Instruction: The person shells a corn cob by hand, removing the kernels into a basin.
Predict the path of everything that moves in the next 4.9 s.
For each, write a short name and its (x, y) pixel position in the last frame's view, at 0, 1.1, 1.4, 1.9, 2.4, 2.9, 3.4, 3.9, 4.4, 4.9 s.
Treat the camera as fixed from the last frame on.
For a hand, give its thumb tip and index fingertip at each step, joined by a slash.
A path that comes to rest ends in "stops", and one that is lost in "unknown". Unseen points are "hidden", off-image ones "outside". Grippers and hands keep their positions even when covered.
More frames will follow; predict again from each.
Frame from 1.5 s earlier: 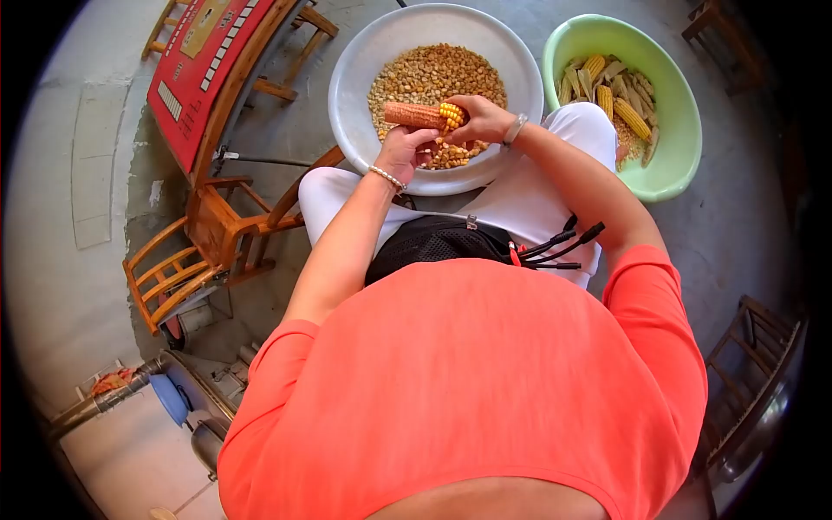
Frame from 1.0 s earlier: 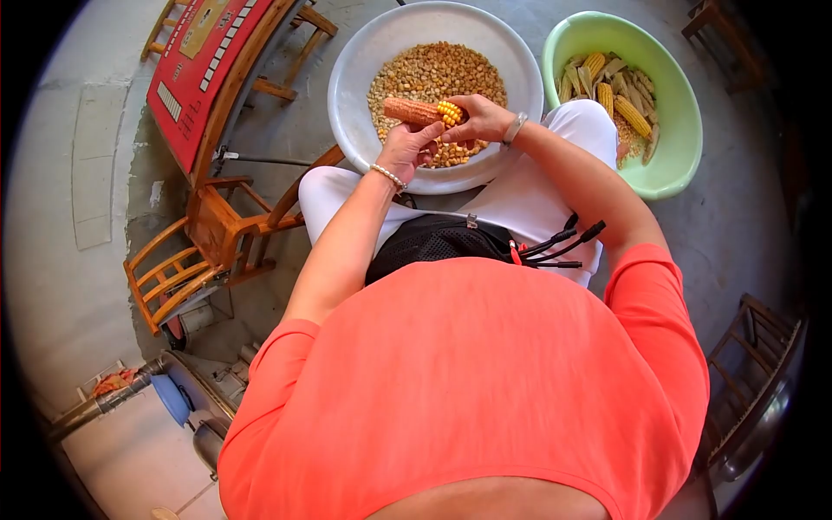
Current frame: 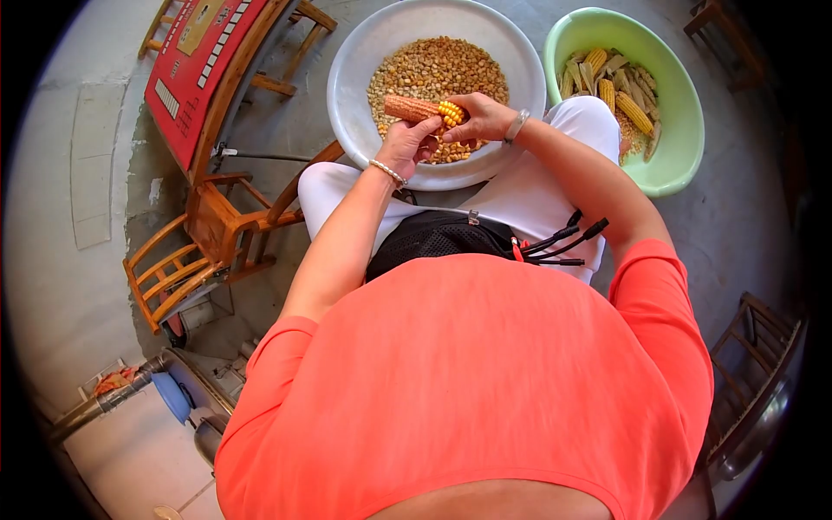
right hand: (444, 139)/(445, 124) (446, 134)/(443, 118) (449, 136)/(441, 112) (444, 132)/(440, 107) (444, 138)/(443, 114) (443, 136)/(445, 122) stops

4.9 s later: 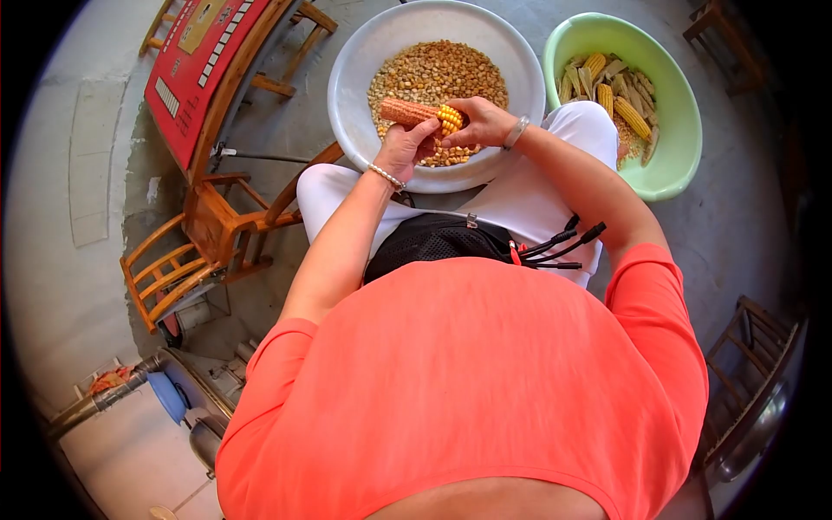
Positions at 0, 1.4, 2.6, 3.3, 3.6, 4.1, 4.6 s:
right hand: (444, 145)/(445, 125) (444, 133)/(438, 103) (446, 146)/(439, 120) (442, 139)/(444, 115) (442, 143)/(446, 118) (443, 143)/(447, 125) (445, 141)/(444, 117)

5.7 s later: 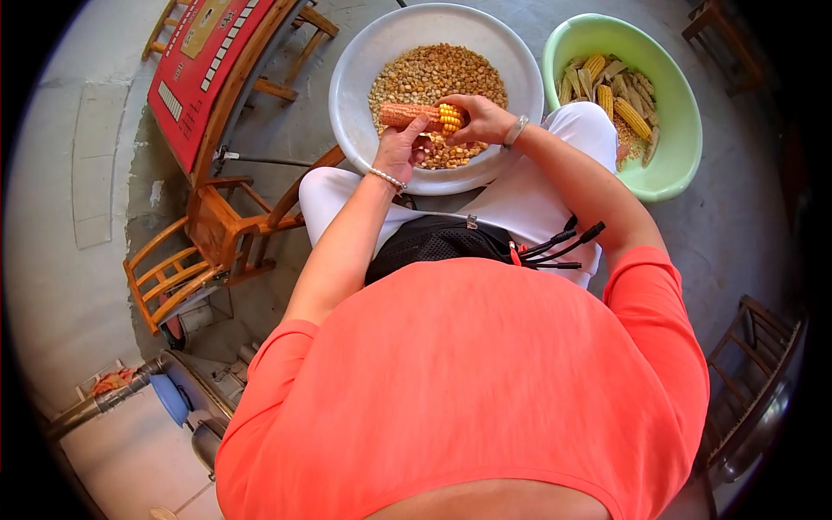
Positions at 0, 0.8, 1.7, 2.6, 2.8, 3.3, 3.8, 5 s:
partly shelled reddish corn cob: (421, 117) (421, 119) (423, 111) (463, 44) (468, 34) (478, 29) (474, 36) (467, 45)
left hand: (424, 115)/(427, 117) (435, 118)/(433, 127) (430, 128)/(432, 124) (408, 95)/(412, 78) (467, 94)/(468, 71) (425, 111)/(427, 102) (401, 119)/(385, 102) (420, 123)/(418, 99)
right hand: (446, 141)/(437, 108) (441, 148)/(438, 112) (442, 131)/(444, 103) (471, 66)/(473, 59) (478, 56)/(478, 50) (492, 48)/(490, 44) (487, 53)/(485, 51) (482, 62)/(479, 58)

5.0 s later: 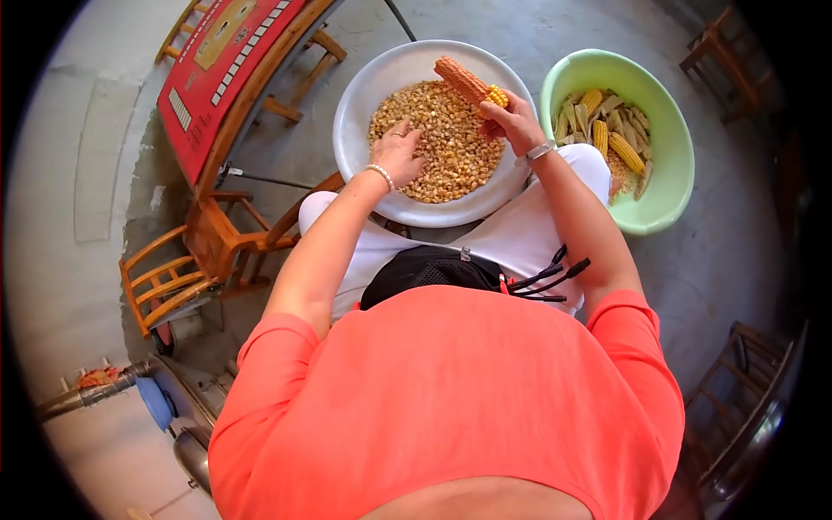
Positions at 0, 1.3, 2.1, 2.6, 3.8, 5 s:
partly shelled reddish corn cob: (469, 84) (394, 161) (402, 160) (402, 160) (417, 156) (419, 157)
left hand: (421, 156)/(420, 133) (386, 152)/(401, 153) (387, 155)/(406, 153) (385, 155)/(402, 152) (418, 149)/(430, 156) (430, 167)/(431, 165)
right hand: (483, 102)/(480, 97) (432, 180)/(415, 143) (268, 505)/(334, 518) outside (437, 179)/(432, 145) (437, 184)/(431, 150)

